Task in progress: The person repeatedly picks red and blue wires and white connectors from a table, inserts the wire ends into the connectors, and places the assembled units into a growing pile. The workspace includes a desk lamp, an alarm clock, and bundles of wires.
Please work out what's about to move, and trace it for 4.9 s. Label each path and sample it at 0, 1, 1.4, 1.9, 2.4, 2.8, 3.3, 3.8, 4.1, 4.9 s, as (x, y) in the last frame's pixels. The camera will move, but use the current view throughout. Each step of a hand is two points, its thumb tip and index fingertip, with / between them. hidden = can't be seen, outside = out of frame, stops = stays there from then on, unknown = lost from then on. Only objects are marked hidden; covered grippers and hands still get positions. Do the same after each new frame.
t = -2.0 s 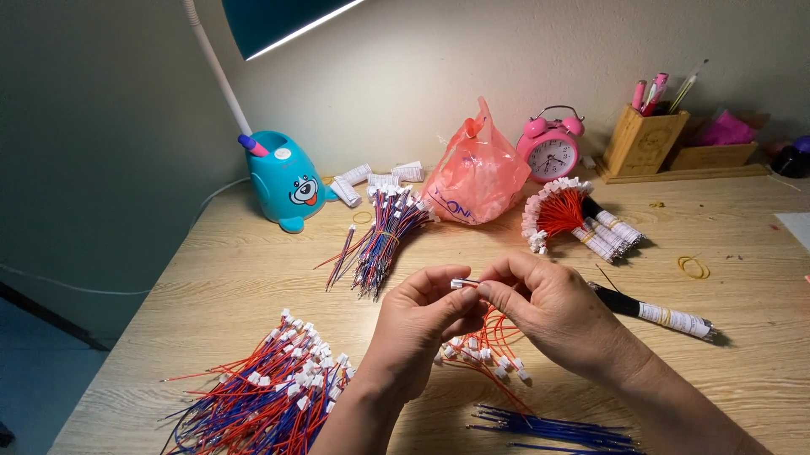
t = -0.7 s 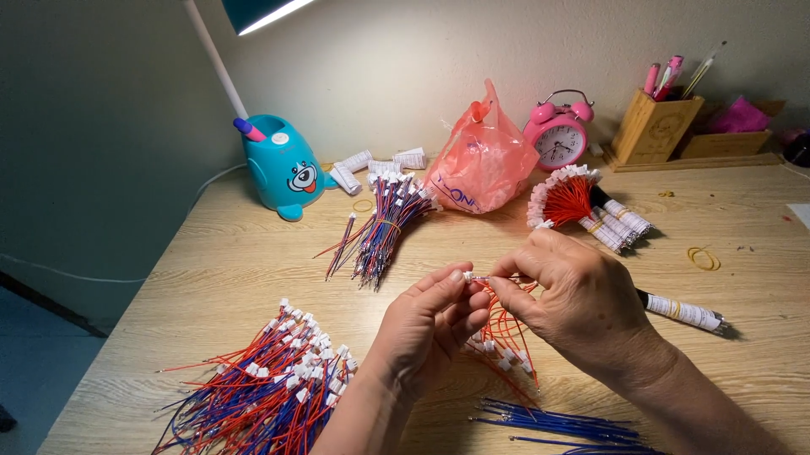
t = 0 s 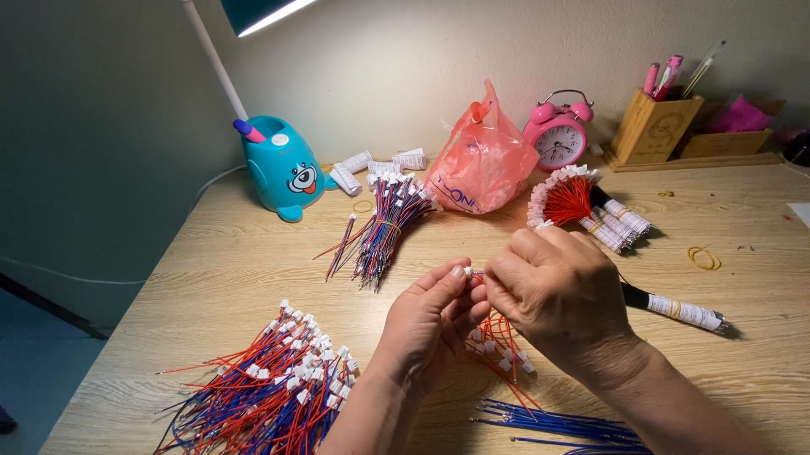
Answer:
red wire with white connector: (473, 274) (472, 272) (223, 246) (290, 341) hidden hidden hidden hidden hidden hidden
blue wire: (482, 274) (500, 271) (170, 324) hidden hidden hidden hidden hidden hidden hidden
blue wire: hidden hidden hidden (549, 444) (534, 354) (541, 299) (520, 302) (469, 257) (468, 254) (467, 233)
left hand: (464, 272)/(467, 264) (447, 260)/(452, 248) (236, 233)/(250, 215) (312, 346)/(313, 333) (518, 357)/(521, 340) (490, 265)/(490, 256) (467, 261)/(470, 257) (418, 232)/(420, 227) (414, 234)/(410, 230) (422, 233)/(422, 230)
right hand: (484, 270)/(510, 280) (481, 289)/(490, 260) (544, 400)/(549, 396) outside/(563, 453) (545, 362)/(557, 361) (491, 270)/(499, 279) (482, 267)/(486, 275) (550, 330)/(543, 331) (552, 405)/(559, 411) (454, 340)/(460, 333)

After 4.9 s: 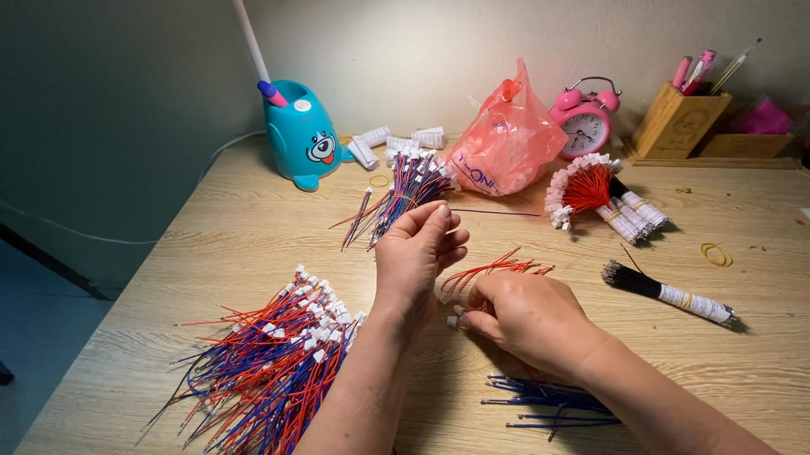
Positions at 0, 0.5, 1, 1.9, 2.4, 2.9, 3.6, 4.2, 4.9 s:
blue wire: (491, 212) (499, 237) (507, 240) (507, 241) (511, 234) (510, 237) (539, 220) (550, 243) (565, 244)
red wire with white connector: hidden hidden hidden hidden hidden hidden (482, 273) (468, 277) (521, 242)
left hand: (446, 209)/(445, 207) (443, 209)/(448, 209) (500, 225)/(504, 227) (497, 233)/(499, 240) (492, 234)/(496, 232) (503, 237)/(498, 234) (463, 313)/(462, 298) (450, 322)/(454, 327) (487, 239)/(491, 233)
right hand: (469, 317)/(475, 311) (482, 304)/(489, 308) (512, 237)/(506, 230) (518, 242)/(515, 244) (515, 236)/(514, 251) (513, 240)/(513, 252) (541, 223)/(542, 233) (522, 240)/(530, 251) (561, 248)/(559, 258)

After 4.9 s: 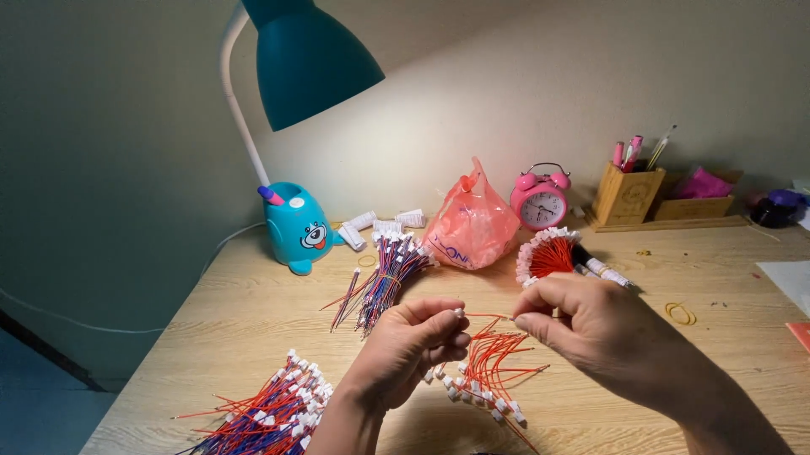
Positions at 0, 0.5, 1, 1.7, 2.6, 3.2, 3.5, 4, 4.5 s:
blue wire: (521, 318) (490, 323) (483, 321) (487, 325) (483, 318) (484, 323) (486, 324) (489, 327) (491, 330)
red wire with white connector: (489, 316) (507, 359) (496, 364) (472, 376) (476, 376) (482, 377) (467, 376) (452, 370) (480, 381)
right hand: (518, 322)/(519, 331) (481, 326)/(483, 329) (481, 318)/(485, 324) (479, 324)/(493, 327) (476, 316)/(482, 317) (483, 316)/(492, 321) (482, 325)/(493, 329) (472, 321)/(487, 327) (477, 323)/(484, 328)

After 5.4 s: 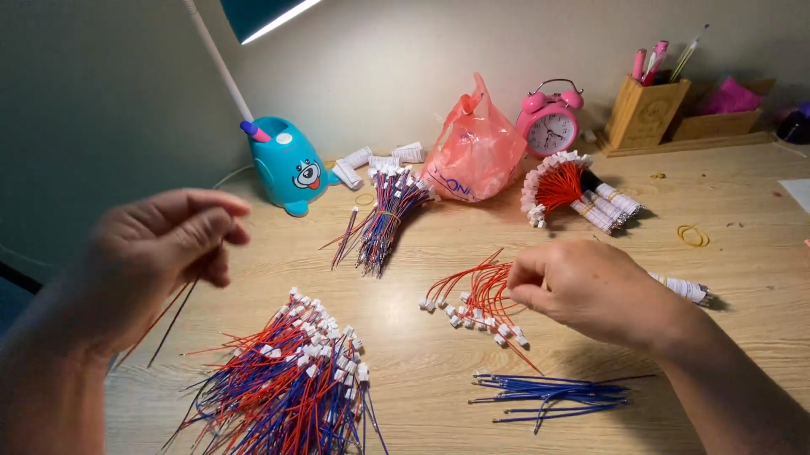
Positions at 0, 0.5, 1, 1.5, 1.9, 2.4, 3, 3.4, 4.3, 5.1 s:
red wire with white connector: (159, 316) (297, 319) hidden hidden hidden hidden hidden hidden hidden hidden
red wire with white connector: hidden (493, 315) (494, 272) (496, 261) (487, 257) (507, 256) (475, 249) (475, 250) (513, 300) (524, 302)
blue wire: hidden hidden hidden hidden (541, 412) (541, 343) (488, 235) (525, 287) (530, 302) (542, 300)
left hand: (218, 224)/(249, 218) (321, 328)/(318, 313) (476, 262)/(479, 253) (464, 247)/(471, 252) (450, 241)/(455, 245) (456, 245)/(460, 248) (452, 242)/(454, 239) (452, 243)/(455, 242) (464, 257)/(464, 254) (478, 257)/(483, 256)
right hand: (517, 293)/(519, 301) (491, 333)/(511, 330) (521, 301)/(534, 316) (520, 273)/(531, 285) (542, 412)/(546, 410) (534, 346)/(543, 346) (484, 238)/(488, 245) (486, 245)/(489, 251) (493, 261)/(507, 274) (480, 259)/(492, 271)

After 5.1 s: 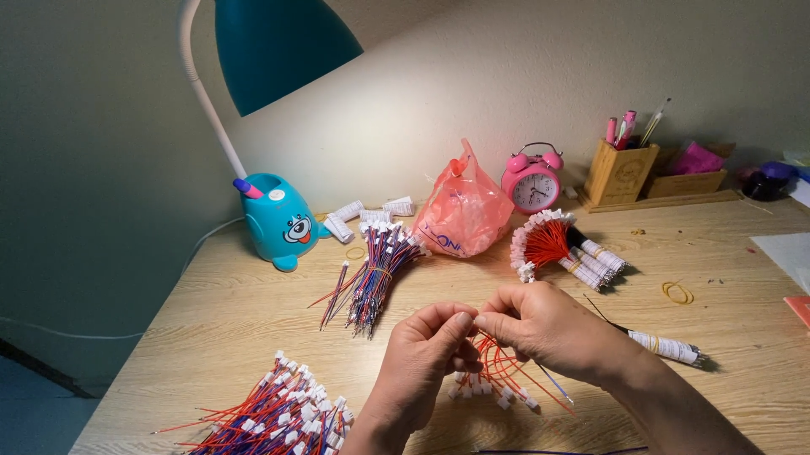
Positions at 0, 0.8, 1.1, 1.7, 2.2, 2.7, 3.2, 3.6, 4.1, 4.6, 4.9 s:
red wire with white connector: (519, 367) (479, 317) (508, 343) (513, 349) (513, 353) (510, 358) (509, 357) (486, 374) (464, 383) (481, 387) (459, 388)
blue wire: (537, 364) (491, 305) (494, 310) (491, 313) (491, 312) (490, 313) (488, 315) (489, 324) (487, 324) (487, 323) (475, 323)
left hand: (471, 318)/(475, 318) (453, 311)/(454, 300) (451, 314)/(456, 306) (453, 316)/(458, 307) (453, 315)/(458, 307) (455, 315)/(461, 308) (455, 315)/(462, 309) (457, 316)/(461, 311) (460, 318)/(460, 312) (457, 315)/(459, 309) (455, 313)/(457, 308)
right hand: (473, 321)/(485, 333) (489, 307)/(498, 317) (488, 313)/(494, 322) (491, 315)/(498, 321) (477, 315)/(486, 313) (485, 314)/(498, 318) (483, 315)/(495, 319) (476, 310)/(498, 321) (467, 314)/(491, 325) (472, 322)/(480, 326) (469, 319)/(487, 330)

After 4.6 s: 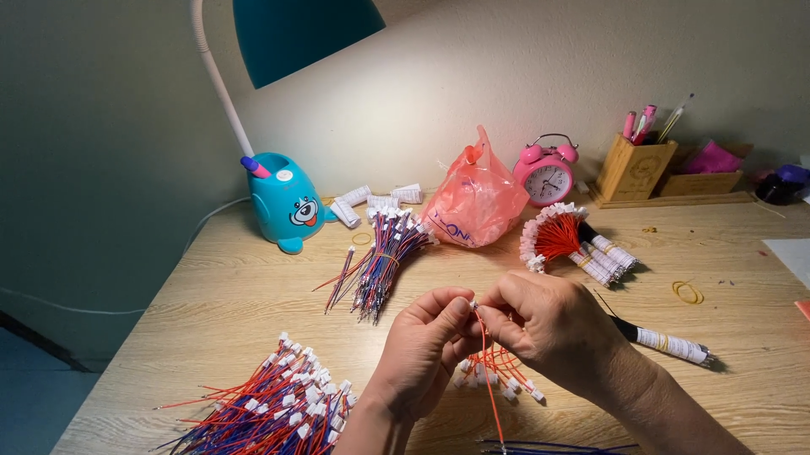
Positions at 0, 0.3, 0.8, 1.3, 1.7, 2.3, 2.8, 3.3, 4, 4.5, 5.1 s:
red wire with white connector: (489, 377) (466, 377) (460, 322) (251, 369) (301, 376) hidden hidden hidden hidden hidden hidden
blue wire: (499, 313) (487, 312) (467, 311) hidden hidden hidden hidden hidden hidden hidden hidden
blue wire: hidden hidden hidden hidden (515, 436) (539, 357) (526, 274) (505, 258) (495, 282) (498, 284) (508, 283)
red wire with white connector: hidden hidden hidden hidden hidden (460, 324) (463, 330) (451, 263) (494, 296) (490, 298) (492, 309)
left hand: (467, 304)/(468, 298) (465, 302)/(466, 298) (420, 273)/(421, 255) (278, 358)/(297, 346) (322, 383)/(324, 366) (441, 357)/(432, 350) (437, 365)/(439, 352) (453, 271)/(460, 263) (468, 291)/(467, 277) stops
right hand: (483, 311)/(491, 316) (480, 309)/(499, 321) (479, 343)/(469, 348) (515, 441)/(517, 438) (517, 434)/(530, 438) (594, 398)/(584, 400) (534, 289)/(524, 273) (516, 266)/(509, 258) (501, 282)/(507, 290) (494, 290)/(501, 296) (496, 287)/(502, 290)

